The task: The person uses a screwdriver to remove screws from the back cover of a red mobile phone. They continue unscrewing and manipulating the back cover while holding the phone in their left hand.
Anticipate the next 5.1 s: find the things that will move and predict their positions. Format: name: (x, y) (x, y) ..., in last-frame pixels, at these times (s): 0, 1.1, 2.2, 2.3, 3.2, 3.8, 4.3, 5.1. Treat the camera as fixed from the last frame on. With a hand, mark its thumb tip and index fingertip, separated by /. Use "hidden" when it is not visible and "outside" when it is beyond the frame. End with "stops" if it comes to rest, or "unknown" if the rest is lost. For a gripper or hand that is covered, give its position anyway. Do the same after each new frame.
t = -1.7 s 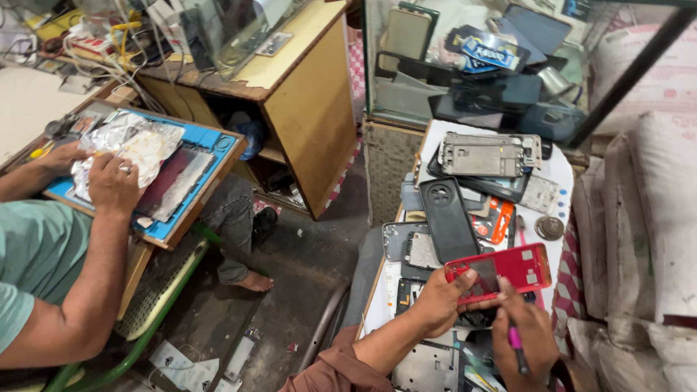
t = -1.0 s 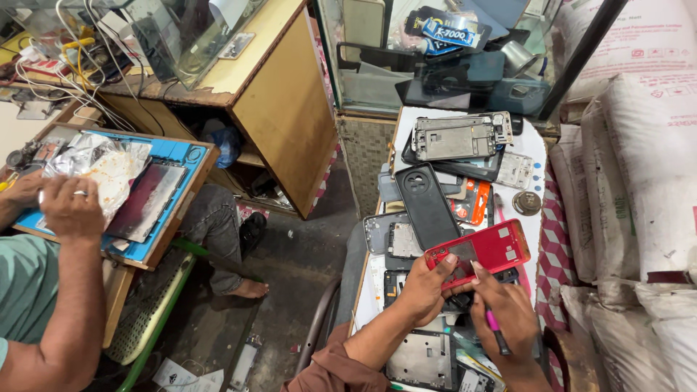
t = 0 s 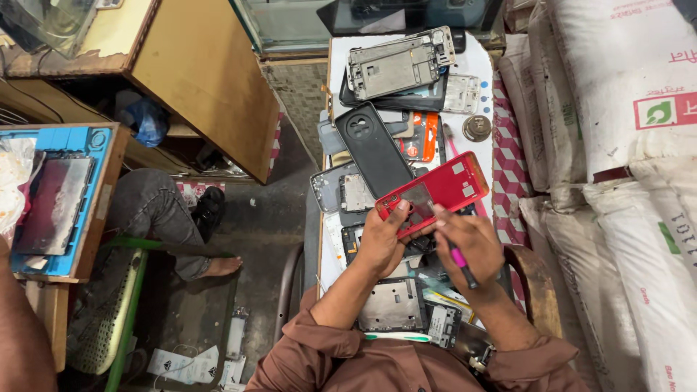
red phone back cover: (432, 196) (429, 195) (432, 198) (432, 196) (435, 249) (429, 248) (433, 240) (444, 212)
pink and black screwdriver: (457, 257) (452, 257) (472, 242) (475, 248) (512, 251) (507, 254) (507, 249) (512, 254)
left hand: (401, 202)/(415, 195) (400, 201)/(413, 197) (401, 201)/(421, 193) (401, 201)/(421, 188) (359, 242)/(405, 223) (369, 240)/(373, 227) (367, 259)/(369, 239) (296, 220)/(334, 217)
right hand: (437, 231)/(443, 220) (427, 235)/(428, 224) (449, 220)/(459, 203) (456, 223)/(468, 206) (491, 242)/(498, 221) (475, 236)/(469, 225) (481, 233)/(474, 222) (491, 234)/(484, 226)

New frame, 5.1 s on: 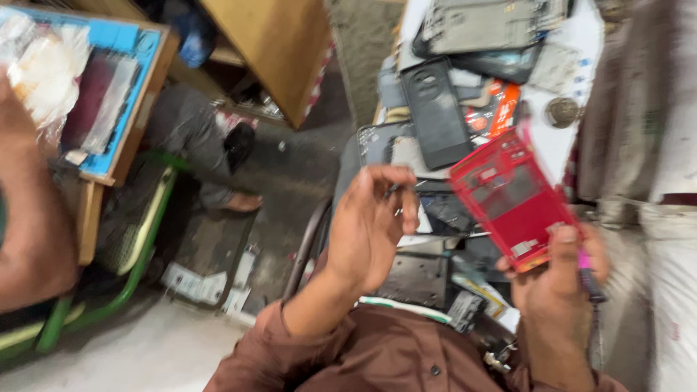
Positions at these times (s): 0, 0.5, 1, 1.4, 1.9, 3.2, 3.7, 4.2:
red phone back cover: (512, 201) (419, 268) (427, 328) (451, 298) (537, 200) (497, 211) (495, 212) (493, 204)
pink and black screwdriver: (584, 262) (502, 299) (528, 289) (552, 280) (586, 267) (562, 230) (561, 229) (556, 225)
left hand: (358, 177)/(399, 182) (106, 265)/(153, 298) (208, 320)/(251, 282) (253, 314)/(272, 307) (434, 235)/(408, 241) (464, 186)/(497, 184) (460, 185)/(494, 183) (451, 172)/(485, 176)
right hand: (566, 236)/(554, 226) (466, 279)/(460, 282) (489, 320)/(483, 314) (496, 298)/(487, 290) (587, 239)/(564, 230) (555, 204)/(552, 193) (553, 203)/(551, 197) (545, 201)/(543, 198)

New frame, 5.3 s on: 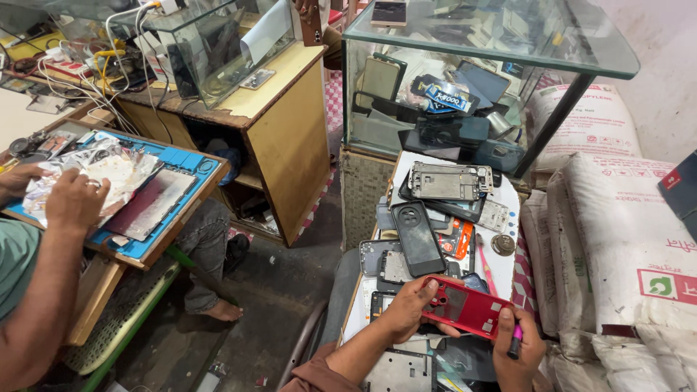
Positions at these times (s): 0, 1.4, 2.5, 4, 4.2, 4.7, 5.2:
red phone back cover: (465, 307) (466, 306) (461, 299) (432, 316) (434, 318) (435, 323) (434, 326)
pink and black screwdriver: (517, 333) (516, 332) (515, 337) (468, 348) (471, 348) stops
left hand: (434, 276)/(459, 284) (441, 285)/(458, 283) (435, 283)/(454, 281) (402, 275)/(455, 295) (407, 278)/(456, 297) (422, 283)/(455, 300) (429, 290)/(450, 300)
right hand: (505, 311)/(505, 311) (505, 311)/(503, 308) (502, 314)/(493, 321) (455, 336)/(459, 320) (458, 334)/(462, 318) stops

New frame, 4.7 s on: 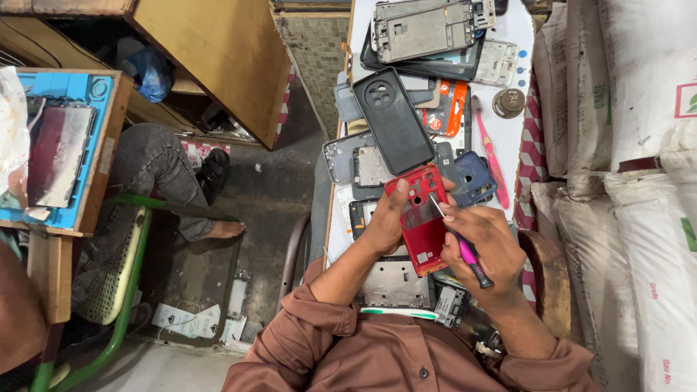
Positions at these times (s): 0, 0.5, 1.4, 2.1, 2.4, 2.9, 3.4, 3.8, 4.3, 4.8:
pink and black screwdriver: (464, 249) (468, 249) (483, 253) (475, 252) (473, 249) (469, 250) (468, 257) (452, 270) (528, 244) (568, 226)
left hand: (398, 179)/(445, 185) (409, 183)/(439, 184) (405, 179)/(441, 187) (412, 186)/(442, 190) (410, 187)/(440, 190) (406, 184)/(440, 192) (406, 182)/(440, 191) stops
right hand: (447, 232)/(452, 218) (450, 231)/(454, 215) (459, 233)/(459, 219) (452, 231)/(457, 217) (449, 232)/(453, 217) (443, 234)/(447, 219) (442, 241)/(446, 230) (425, 260)/(425, 248) (496, 236)/(499, 223) (568, 216)/(536, 210)

